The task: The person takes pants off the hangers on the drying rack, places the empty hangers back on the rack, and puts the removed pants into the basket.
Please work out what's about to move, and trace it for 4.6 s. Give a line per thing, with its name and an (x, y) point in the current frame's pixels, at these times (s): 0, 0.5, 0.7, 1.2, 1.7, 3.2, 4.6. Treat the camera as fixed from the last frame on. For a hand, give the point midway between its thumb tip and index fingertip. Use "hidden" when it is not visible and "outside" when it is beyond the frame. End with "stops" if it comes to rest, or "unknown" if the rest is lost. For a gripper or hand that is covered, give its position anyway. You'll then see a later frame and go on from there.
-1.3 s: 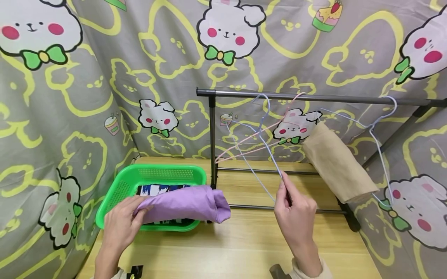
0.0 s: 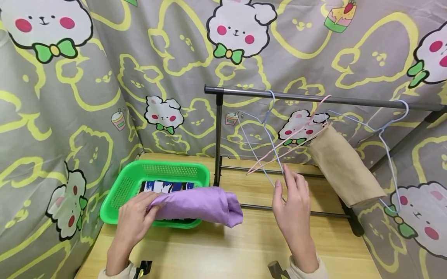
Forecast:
purple pants: (198, 205) (205, 210) (203, 211) (204, 213) (197, 213) (160, 193) (164, 197)
left hand: (159, 202) (173, 203) (178, 204) (181, 205) (177, 211) (140, 199) (162, 195)
right hand: (282, 175) (241, 194) (222, 206) (220, 212) (215, 207) (166, 207) (174, 207)

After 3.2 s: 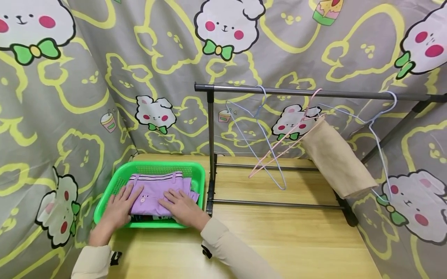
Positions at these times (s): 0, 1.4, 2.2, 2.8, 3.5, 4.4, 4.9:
purple pants: (155, 194) (158, 198) (146, 200) stops
khaki pants: (337, 158) (337, 158) (337, 158) (337, 158) (337, 158) (342, 163) (342, 166)
left hand: (134, 202) (156, 196) (191, 155) (210, 141) (213, 142) stops
right hand: (161, 208) (169, 208) (227, 199) (322, 173) (376, 168) (376, 169) (384, 174)

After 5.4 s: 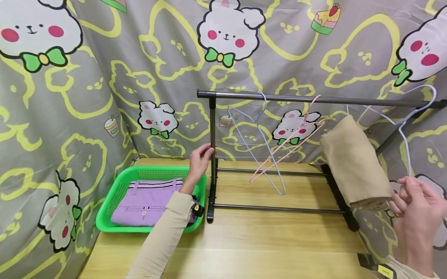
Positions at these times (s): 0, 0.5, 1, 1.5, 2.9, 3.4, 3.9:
khaki pants: (356, 164) (354, 182) (343, 209) (321, 225) (273, 236) (253, 234) (248, 236)
blue wire hanger: (396, 135) (396, 151) (363, 178) (332, 192) (270, 210) (246, 207) (233, 209)
left hand: (214, 147) (215, 147) (213, 148) (209, 161) (223, 210) (223, 215) (224, 227)
right hand: (407, 181) (413, 207) (396, 230) (373, 243) (320, 245) (300, 234) (290, 234)

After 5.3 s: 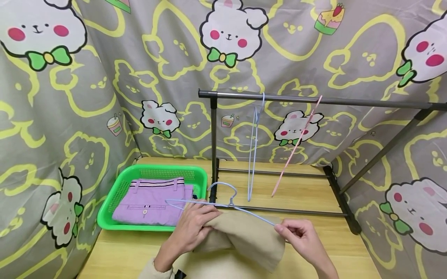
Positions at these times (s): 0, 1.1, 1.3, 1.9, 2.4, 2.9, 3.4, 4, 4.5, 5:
khaki pants: (241, 235) (234, 233) (234, 232) (214, 221) (193, 213) (189, 211) (189, 211) (192, 213) stops
blue wire hanger: (230, 208) (222, 204) (226, 203) (243, 204) (248, 203) (236, 190) (255, 190) (250, 160) (245, 134) (241, 139)
left hand: (218, 222) (213, 220) (210, 220) (185, 211) (163, 206) (159, 205) (159, 206) (164, 207) stops
right hand: (282, 235) (265, 229) (267, 229) (282, 240) (276, 242) (258, 234) (281, 246) (268, 204) (257, 171) (252, 168)

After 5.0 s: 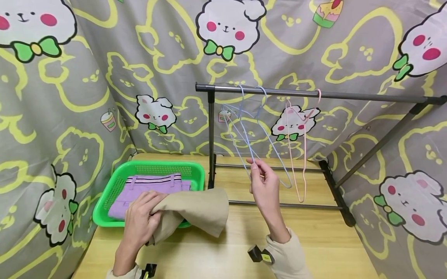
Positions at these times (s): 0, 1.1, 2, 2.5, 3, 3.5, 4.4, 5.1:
khaki pants: (191, 210) (198, 211) (207, 219) (219, 229) (220, 223) (191, 195) (156, 172) (153, 194)
left hand: (162, 203) (170, 203) (189, 209) (202, 229) (199, 223) (172, 197) (134, 179) (140, 196)
right hand: (250, 163) (230, 194) (225, 217) (235, 225) (236, 217) (212, 192) (168, 180) (159, 201)

